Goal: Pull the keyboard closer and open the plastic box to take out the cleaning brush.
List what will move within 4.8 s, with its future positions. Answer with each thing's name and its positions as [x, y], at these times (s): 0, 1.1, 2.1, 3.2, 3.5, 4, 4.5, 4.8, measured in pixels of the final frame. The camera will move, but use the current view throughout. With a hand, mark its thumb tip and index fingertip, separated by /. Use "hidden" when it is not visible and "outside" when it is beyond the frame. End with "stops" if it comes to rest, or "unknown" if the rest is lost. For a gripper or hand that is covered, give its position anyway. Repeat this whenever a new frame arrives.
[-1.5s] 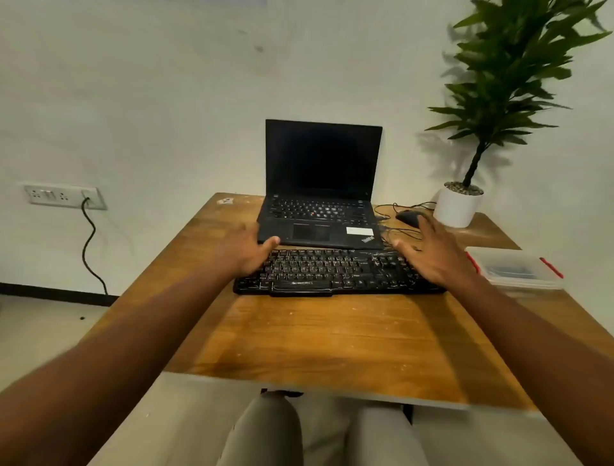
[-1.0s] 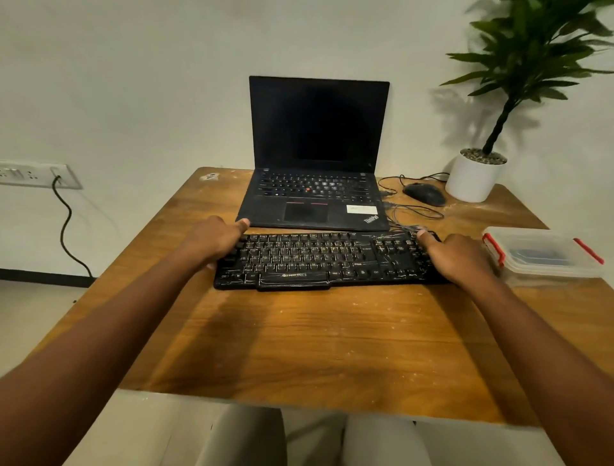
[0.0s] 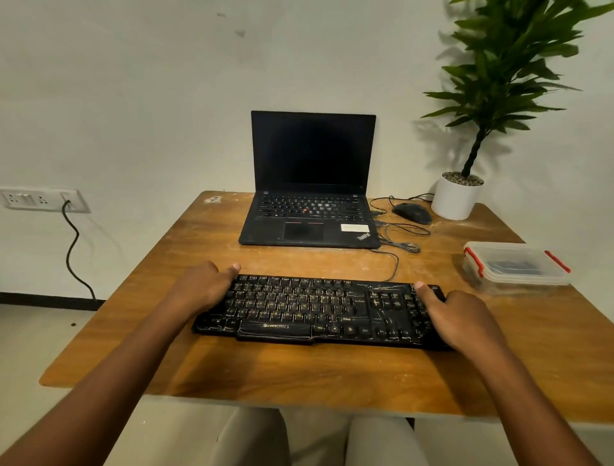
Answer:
clear plastic box lid: [516, 260] [516, 260] [516, 260] [516, 260] [525, 263] [539, 255] [583, 309] [592, 313]
left hand: [236, 262]/[221, 289] [454, 256]/[437, 216] [478, 245]/[467, 253] [487, 242]/[480, 226] [543, 287]/[514, 248] [558, 279]/[532, 236] [606, 342]/[584, 278] [611, 348]/[596, 281]
right hand: [420, 280]/[438, 321] [458, 257]/[481, 227] [555, 250]/[554, 272] [547, 273]/[547, 280] [552, 272]/[547, 276] [554, 270]/[552, 275] outside/[612, 271] outside

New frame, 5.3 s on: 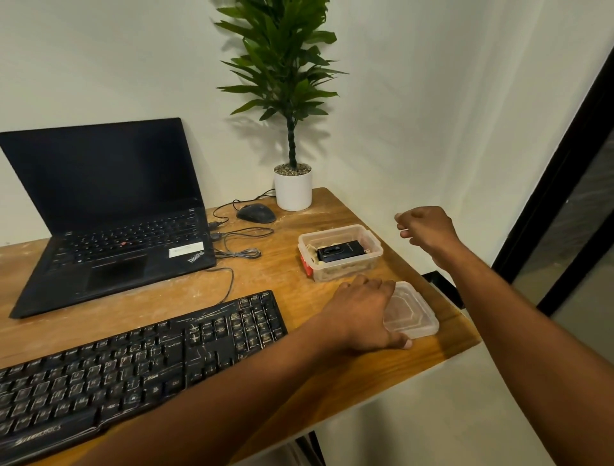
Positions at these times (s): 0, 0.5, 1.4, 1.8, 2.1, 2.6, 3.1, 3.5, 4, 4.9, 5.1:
black cleaning brush: [341, 251] [341, 251] [322, 246] [284, 218] [196, 228] [32, 281] outside outside outside outside outside
left hand: [411, 340]/[394, 281] [383, 309]/[372, 260] [312, 267]/[292, 223] [278, 246]/[261, 206] [217, 232]/[210, 200] [121, 235]/[126, 244] [102, 244]/[105, 250] [89, 237]/[98, 247] [71, 231]/[95, 242] [60, 244]/[86, 241] [56, 256]/[76, 251]
right hand: [398, 215]/[397, 221] [342, 231]/[345, 220] [335, 256]/[327, 241] [301, 230]/[303, 205] [235, 233]/[249, 208] [123, 270]/[157, 241] [112, 279]/[131, 255] [107, 264]/[101, 252] [103, 253]/[97, 250] [88, 254]/[106, 241] [79, 256]/[127, 240]

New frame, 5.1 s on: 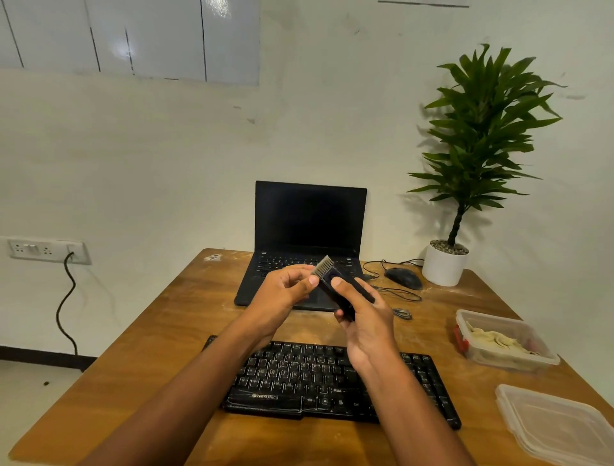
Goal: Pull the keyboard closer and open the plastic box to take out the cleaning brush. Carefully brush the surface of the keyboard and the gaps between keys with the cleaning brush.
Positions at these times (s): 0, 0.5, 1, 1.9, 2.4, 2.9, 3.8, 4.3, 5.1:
black cleaning brush: [339, 287] [323, 282] [277, 304] [216, 311] [221, 306] [215, 313] [216, 318] [225, 316] [226, 314]
left hand: [317, 276]/[324, 276] [293, 297]/[298, 286] [213, 393]/[220, 316] [198, 410]/[205, 313] stops
right hand: [332, 281]/[349, 277] [309, 284]/[315, 283] [262, 309]/[273, 297] [208, 328]/[212, 306] [215, 326]/[218, 300] [208, 332]/[210, 307] [210, 338]/[211, 311] [221, 338]/[221, 310] [220, 332]/[221, 304]

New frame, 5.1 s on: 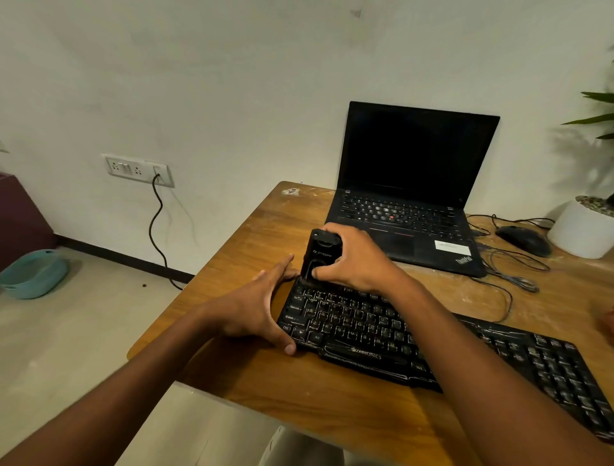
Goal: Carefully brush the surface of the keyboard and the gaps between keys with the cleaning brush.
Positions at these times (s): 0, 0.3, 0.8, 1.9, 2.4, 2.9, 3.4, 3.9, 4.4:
black cleaning brush: [321, 257] [339, 253] [345, 253] [314, 256] [330, 261] [345, 262] [307, 257] [316, 260] [314, 261]
right hand: [314, 275]/[316, 245] [334, 274]/[333, 245] [340, 273]/[339, 244] [307, 275]/[309, 246] [323, 281]/[323, 252] [342, 282]/[339, 255] [300, 274]/[303, 245] [311, 279]/[311, 250] [307, 280]/[307, 248]

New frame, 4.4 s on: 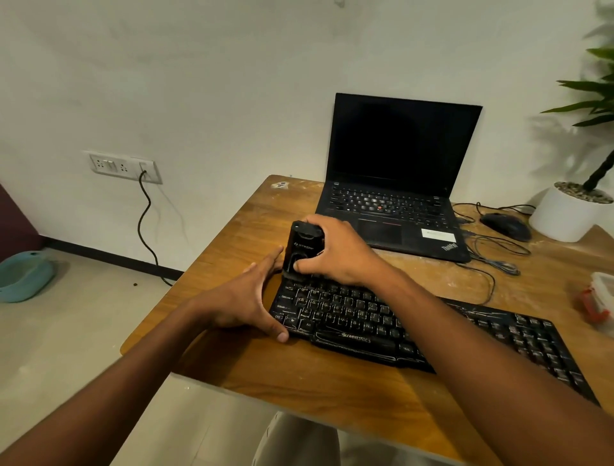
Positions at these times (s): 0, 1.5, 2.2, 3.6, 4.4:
black cleaning brush: [303, 251] [322, 259] [336, 257] [296, 263] [322, 260]
right hand: [297, 270]/[297, 239] [316, 280]/[313, 248] [334, 277]/[330, 250] [292, 284]/[291, 254] [319, 281]/[315, 252]

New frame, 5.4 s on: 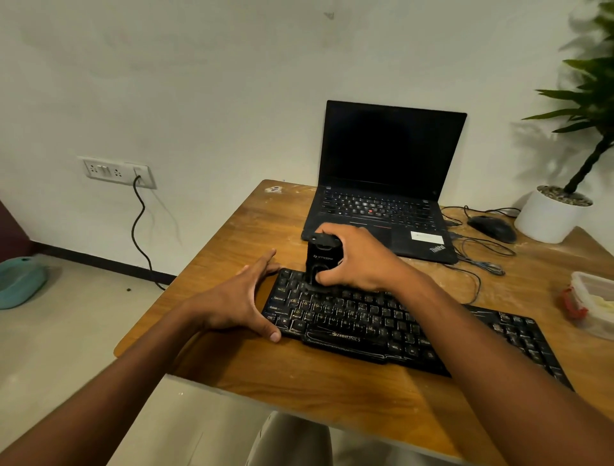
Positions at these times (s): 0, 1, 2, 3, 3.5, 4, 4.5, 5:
black cleaning brush: [323, 260] [322, 269] [284, 264] [304, 269] [315, 271] [325, 273] [319, 277] [322, 280]
right hand: [317, 281]/[315, 252] [316, 287]/[315, 258] [276, 280]/[279, 248] [297, 288]/[296, 258] [308, 291]/[306, 261] [318, 292]/[318, 262] [310, 296]/[312, 266] [314, 302]/[313, 271]

